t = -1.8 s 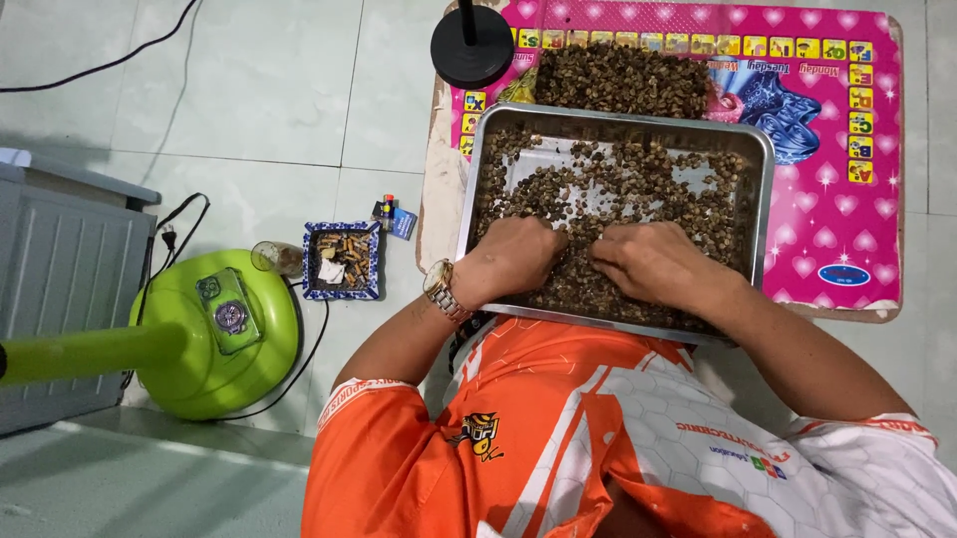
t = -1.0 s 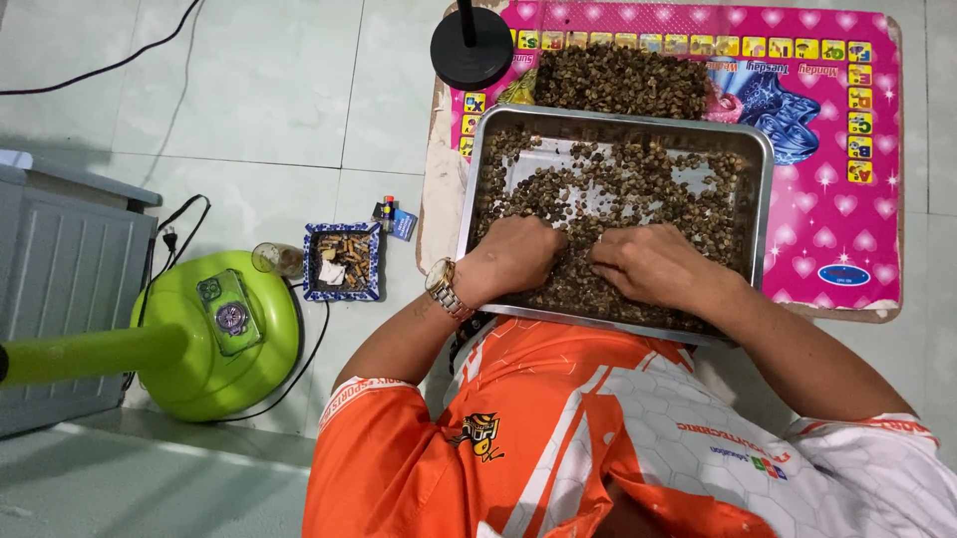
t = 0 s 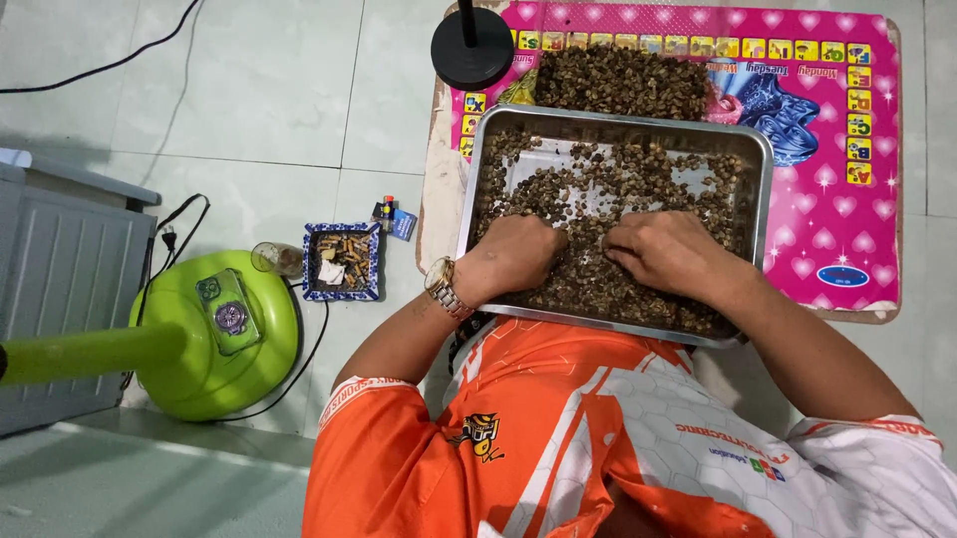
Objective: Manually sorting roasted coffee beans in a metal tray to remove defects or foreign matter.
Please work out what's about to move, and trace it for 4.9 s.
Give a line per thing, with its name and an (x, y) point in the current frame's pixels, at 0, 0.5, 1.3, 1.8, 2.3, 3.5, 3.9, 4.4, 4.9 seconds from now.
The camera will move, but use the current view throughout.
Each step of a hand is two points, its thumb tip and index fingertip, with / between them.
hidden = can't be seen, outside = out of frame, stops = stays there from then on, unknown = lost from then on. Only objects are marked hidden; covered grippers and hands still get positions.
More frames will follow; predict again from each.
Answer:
left hand: (540, 258)/(537, 256) (555, 247)/(556, 244) (547, 243)/(552, 239) (546, 246)/(552, 241) (545, 248)/(554, 244) (550, 258)/(554, 258) (542, 233)/(551, 237) (564, 235)/(571, 231) (577, 239)/(584, 228)
right hand: (617, 254)/(618, 254) (614, 245)/(612, 246) (612, 249)/(614, 246) (611, 251)/(616, 251) (616, 250)/(607, 239) (651, 152)/(640, 153) (654, 125)/(650, 98) (594, 243)/(590, 238) (599, 226)/(594, 227)

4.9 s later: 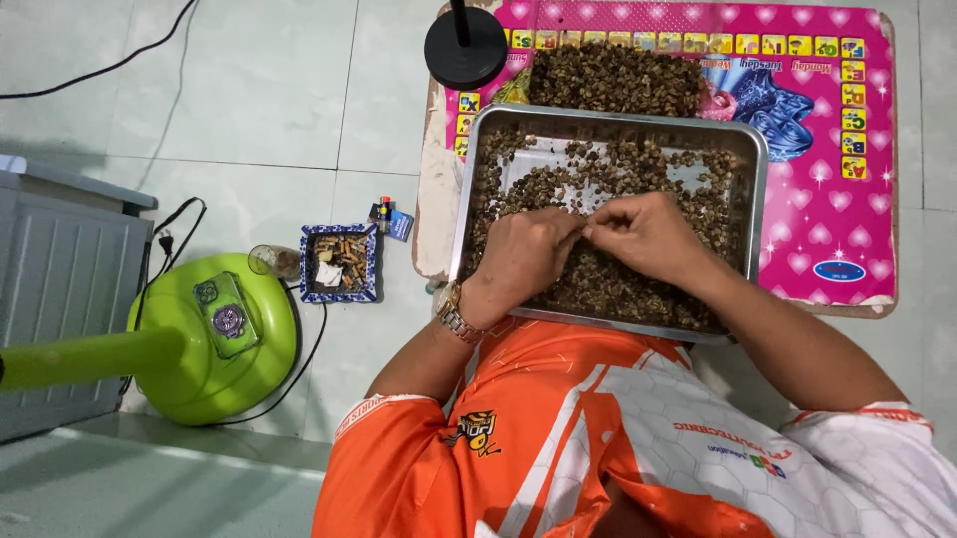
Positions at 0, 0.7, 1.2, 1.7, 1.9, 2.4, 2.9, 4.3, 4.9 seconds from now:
left hand: (573, 236)/(580, 225) (545, 267)/(549, 257) (548, 268)/(555, 261) (551, 242)/(554, 237) (560, 232)/(570, 225) (574, 233)/(581, 227) (569, 227)/(578, 218) (548, 264)/(554, 257) (549, 272)/(553, 257)
right hand: (595, 223)/(590, 224) (603, 259)/(600, 242) (599, 280)/(595, 273) (592, 248)/(591, 244) (592, 250)/(588, 241) (591, 232)/(583, 234) (587, 221)/(580, 224) (600, 270)/(602, 253) (601, 240)/(597, 236)

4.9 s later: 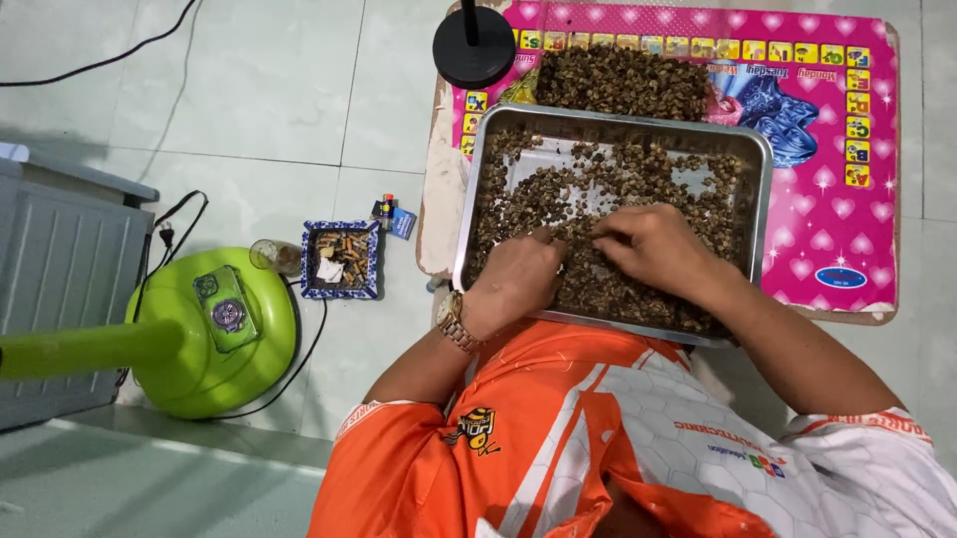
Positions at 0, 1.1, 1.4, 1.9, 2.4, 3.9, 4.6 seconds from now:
roasted coffee bean: hidden (593, 241) (577, 226) (635, 123) hidden hidden hidden
left hand: (549, 273)/(553, 258) (552, 244)/(560, 239) (569, 239)/(578, 229) (557, 253)/(557, 234) (545, 272)/(545, 250) (566, 250)/(569, 236) (542, 273)/(542, 246)
right hand: (602, 242)/(598, 238) (603, 238)/(596, 233) (597, 225)/(581, 225) (646, 106)/(637, 102) (615, 216)/(604, 189) (601, 193)/(587, 190) (615, 224)/(605, 193)

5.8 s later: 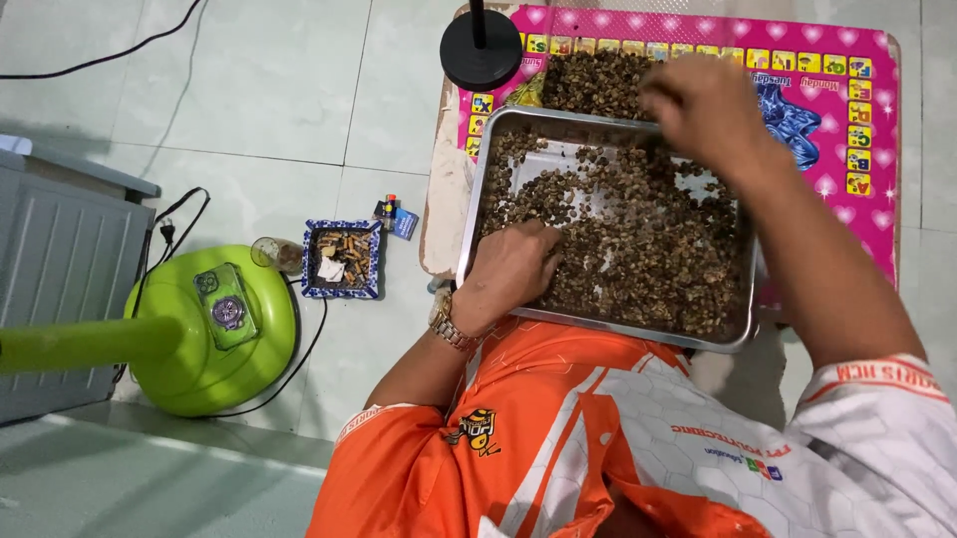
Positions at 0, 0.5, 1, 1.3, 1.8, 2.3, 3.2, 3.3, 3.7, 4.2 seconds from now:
roasted coffee bean: hidden hidden hidden (594, 233) (587, 219) (584, 215) hidden hidden hidden hidden
left hand: (547, 255)/(547, 247) (551, 253)/(549, 235) (549, 242)/(564, 235) (555, 224)/(576, 208) (575, 218)/(587, 197) (576, 219)/(585, 178) (530, 246)/(536, 229) (537, 249)/(546, 237) (542, 256)/(548, 247) (570, 236)/(574, 229)
right hand: (649, 106)/(643, 103) (589, 255)/(592, 229) (606, 258)/(601, 254) (605, 242)/(600, 236) (604, 230)/(591, 223) (590, 219)/(589, 211) (631, 211)/(636, 186) (622, 227)/(633, 204) (597, 257)/(592, 251) (597, 247)/(594, 239)

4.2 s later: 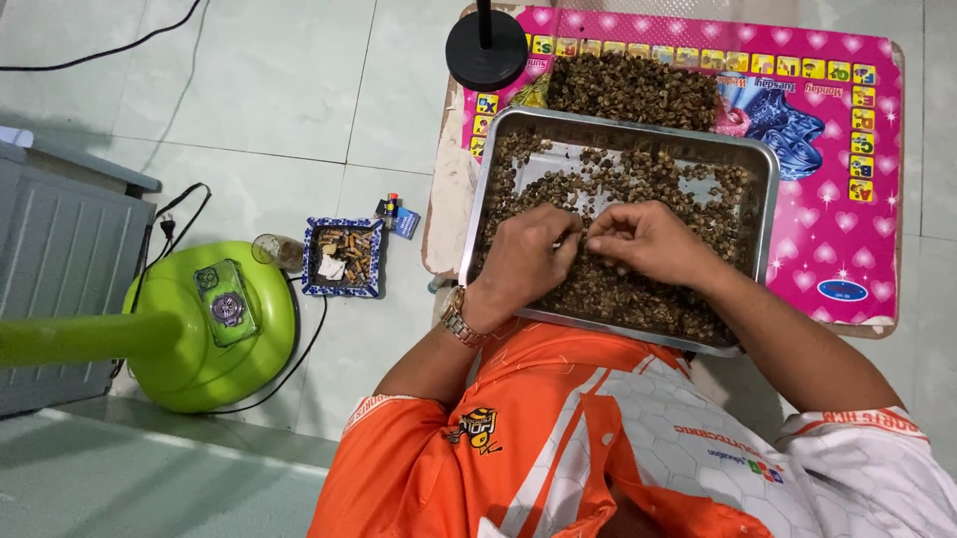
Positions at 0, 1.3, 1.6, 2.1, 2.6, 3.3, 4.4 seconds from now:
left hand: (570, 236)/(575, 229) (552, 258)/(549, 240) (555, 283)/(555, 260) (547, 248)/(559, 242) (567, 236)/(576, 226) (563, 257)/(565, 232) (570, 276)/(575, 270)
right hand: (597, 247)/(594, 239) (647, 139)/(635, 110) (599, 291)/(602, 260) (599, 256)/(598, 255) (603, 213)/(593, 225) (661, 89)/(640, 68) (603, 297)/(612, 289)

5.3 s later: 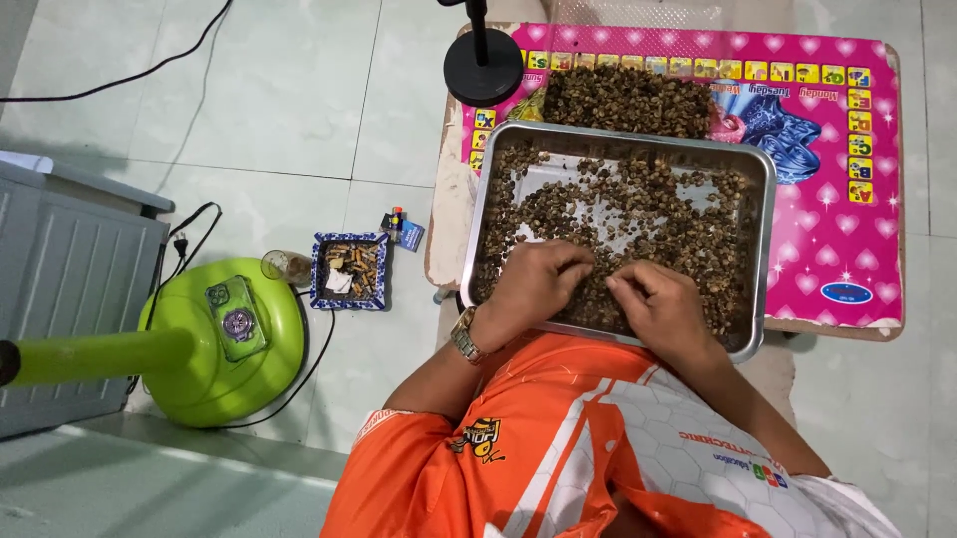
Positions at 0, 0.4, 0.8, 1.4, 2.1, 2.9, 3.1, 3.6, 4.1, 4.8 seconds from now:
roasted coffee bean: (606, 279) (606, 269) (612, 269) (623, 257) hidden hidden hidden hidden hidden hidden
left hand: (584, 267)/(593, 260) (593, 268)/(603, 261) (601, 265)/(609, 256) (607, 262)/(618, 249) (574, 279)/(569, 265) (569, 260)/(578, 263) (577, 273)/(579, 270) (579, 295)/(577, 284) (576, 280)/(576, 275) (578, 255)/(591, 249)
right hand: (614, 281)/(615, 283) (618, 281)/(608, 276) (616, 277)/(607, 269) (638, 248)/(630, 246) (656, 178)/(648, 148) (617, 283)/(621, 277) (621, 278)/(619, 270) (615, 285)/(612, 278) (615, 280)/(606, 273) (627, 270)/(622, 247)

